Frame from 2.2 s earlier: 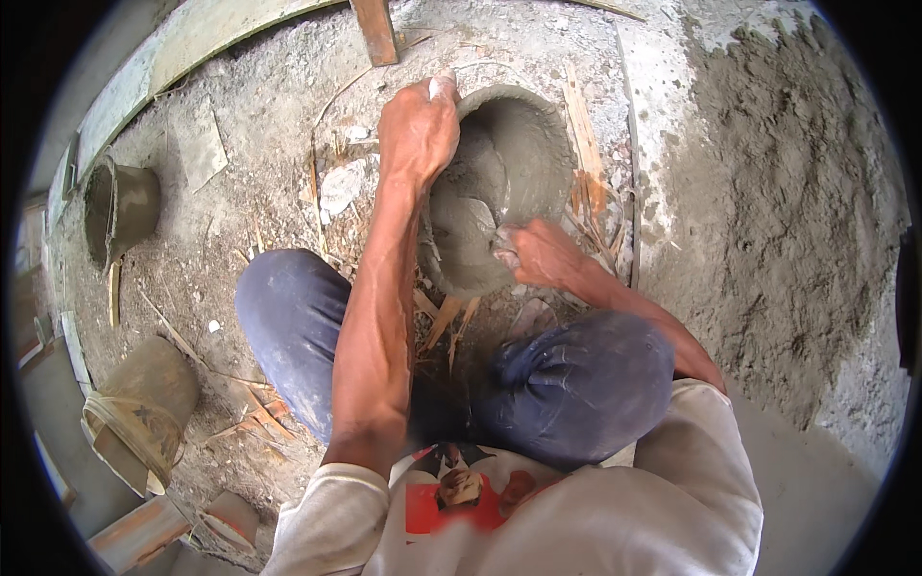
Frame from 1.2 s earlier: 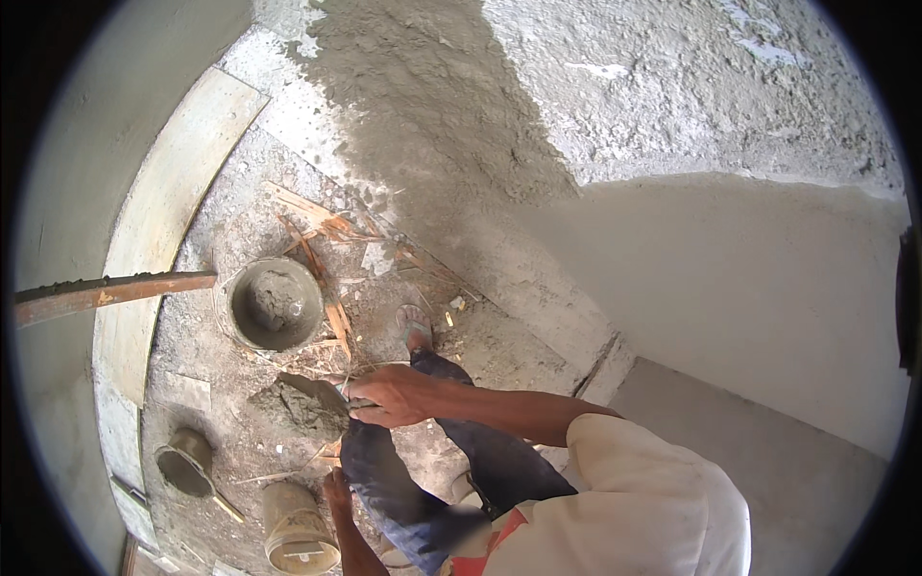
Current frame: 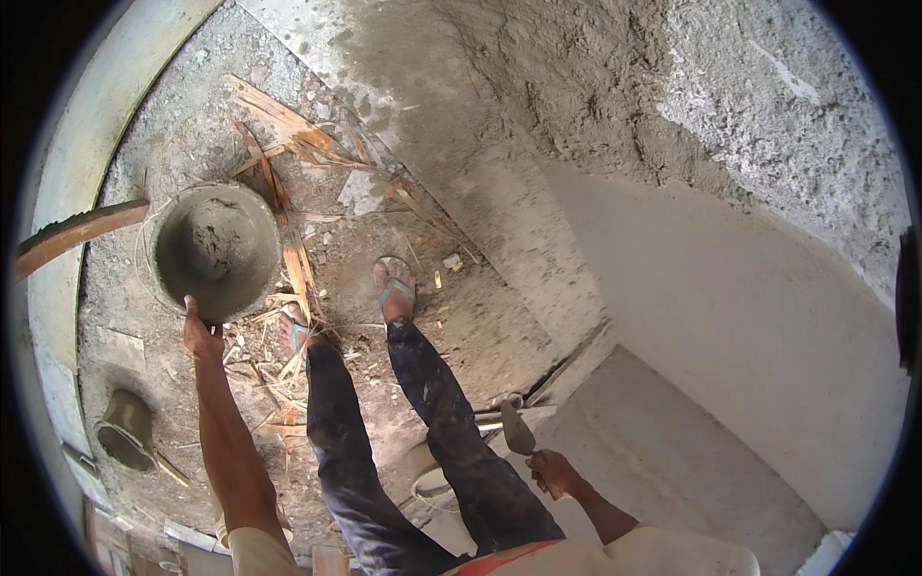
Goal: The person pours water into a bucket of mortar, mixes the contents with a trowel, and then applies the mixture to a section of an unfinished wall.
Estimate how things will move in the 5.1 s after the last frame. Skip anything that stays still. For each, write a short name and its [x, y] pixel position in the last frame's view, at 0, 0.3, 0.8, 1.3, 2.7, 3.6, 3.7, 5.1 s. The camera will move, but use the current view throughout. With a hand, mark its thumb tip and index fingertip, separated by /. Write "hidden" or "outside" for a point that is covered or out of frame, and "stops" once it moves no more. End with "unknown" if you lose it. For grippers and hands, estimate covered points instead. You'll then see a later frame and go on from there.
mortar-coated bucket with wire handle: [215, 252] [231, 242] outside hidden outside hidden hidden outside
steel trowel with wooden handle: [523, 438] [507, 402] [342, 452] outside [788, 327] hidden hidden outside
left hand: [190, 290]/[203, 293] [215, 281]/[206, 292] outside unknown
right hand: [528, 465]/[532, 469] [521, 441]/[527, 444] [426, 480]/[417, 455] outside [772, 392]/[755, 381] outside outside [546, 555]/[523, 516]

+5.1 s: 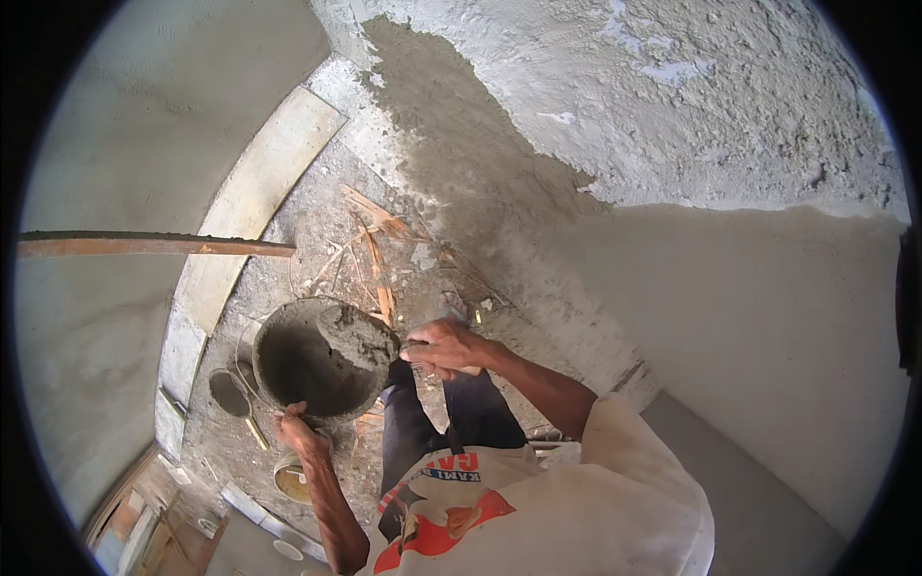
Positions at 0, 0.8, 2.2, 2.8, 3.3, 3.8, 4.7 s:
mortar-coated bucket with wire handle: [323, 357] [370, 336] [347, 306] [315, 373] [360, 303] [313, 333] [297, 368]
steel trowel with wooden handle: [369, 340] [432, 300] [365, 331] [513, 170] [424, 292] [328, 312] [375, 300]
left hand: [302, 405]/[293, 405] [325, 352]/[301, 354] [293, 334]/[280, 337] [297, 418]/[292, 417] [316, 333]/[297, 325] [242, 344]/[207, 342] [248, 399]/[217, 409]
right hand: [410, 352]/[419, 353] [465, 358]/[479, 339] [401, 365]/[416, 344] [515, 186]/[522, 197] [461, 347]/[466, 324] [385, 351]/[382, 328] [416, 345]/[430, 322]

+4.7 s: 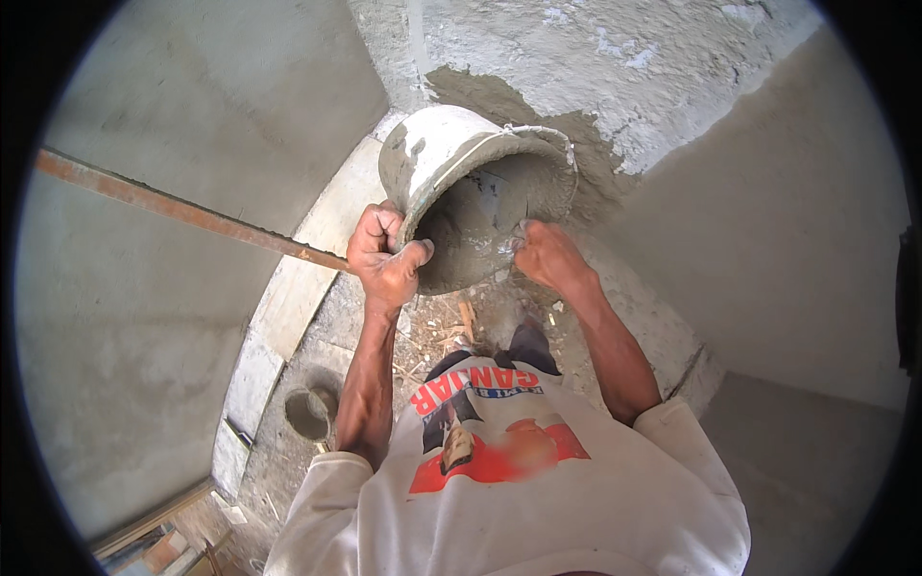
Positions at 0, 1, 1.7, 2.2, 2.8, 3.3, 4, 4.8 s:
mortar-coated bucket with wire handle: [473, 194] [477, 193] [411, 340] [473, 238] [488, 200] [480, 188] [523, 182] [400, 304]
steel trowel with wooden handle: [493, 216] [467, 229] [557, 135] [499, 236] [509, 196] [477, 188] [488, 217] [450, 297]
left hand: [415, 246]/[392, 243] [435, 237]/[415, 229] [399, 380]/[387, 384] [433, 267]/[415, 264] [443, 233]/[418, 229] [415, 215]/[386, 210] [449, 230]/[423, 212] [372, 343]/[357, 342]
right hand: [527, 242]/[532, 231] [493, 261]/[503, 248] [559, 146]/[562, 156] [536, 267]/[535, 252] [533, 232]/[533, 228] [516, 225]/[513, 207] [506, 259]/[511, 237] [495, 318]/[506, 322]

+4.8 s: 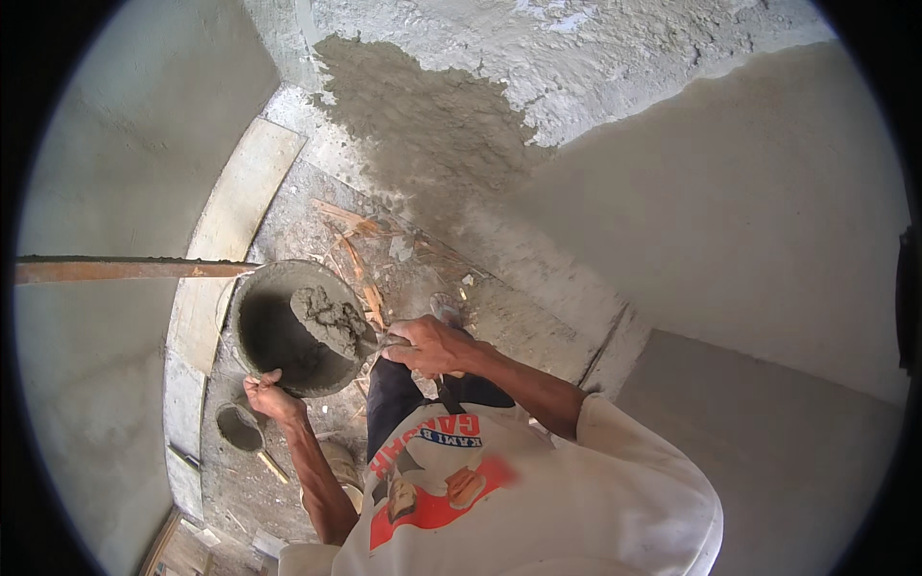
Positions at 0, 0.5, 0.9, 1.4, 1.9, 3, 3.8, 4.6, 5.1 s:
mortar-coated bucket with wire handle: [297, 327] [327, 339] [415, 230] [406, 189] [402, 184] [397, 163] [390, 195] [297, 398] [305, 408]
steel trowel with wooden handle: [343, 327] [555, 223] [449, 235] [437, 193] [415, 217] [438, 204] [389, 253] [489, 182] [470, 304]
left hand: [276, 376]/[262, 378] [306, 372]/[293, 378] [374, 273]/[355, 264] [336, 252]/[313, 236] [333, 254]/[306, 246] [366, 290]/[339, 302] [338, 257]/[318, 267] [282, 428]/[280, 427] [296, 469]/[296, 470]
right hand: [394, 346]/[408, 344] [571, 254]/[569, 268] [480, 289]/[480, 263] [472, 245]/[478, 228] [451, 268]/[451, 247] [467, 258]/[468, 244] [410, 307]/[426, 288] [501, 205]/[506, 221] [483, 312]/[491, 319]

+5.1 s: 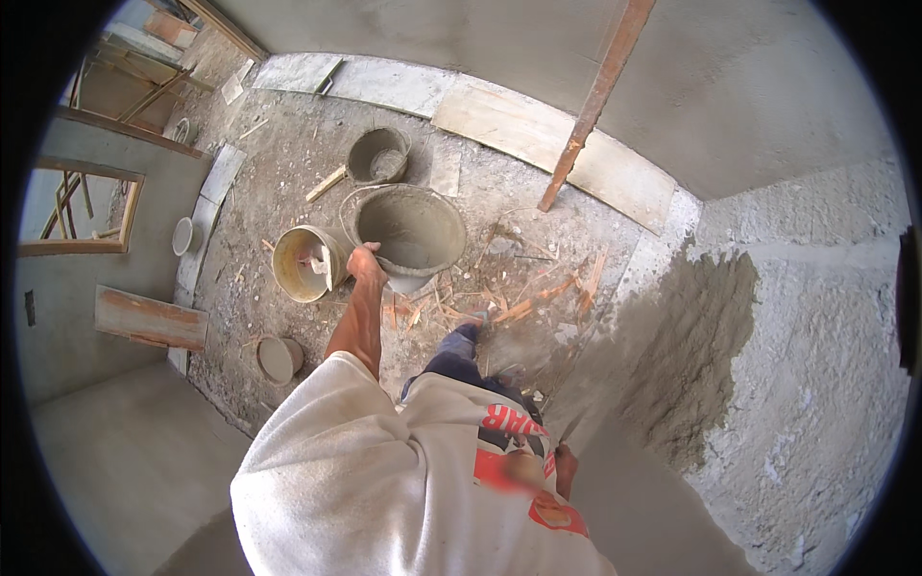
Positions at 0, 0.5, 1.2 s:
mortar-coated bucket with wire handle: [408, 233] [370, 153] [370, 153]
steel trowel with wooden handle: [568, 431] [577, 433] [589, 436]
left hand: [376, 245]/[373, 244] [363, 259]/[361, 265] [439, 474]/[466, 477]
right hand: [561, 442]/[555, 449] [576, 430]/[576, 435] [577, 435]/[578, 435]

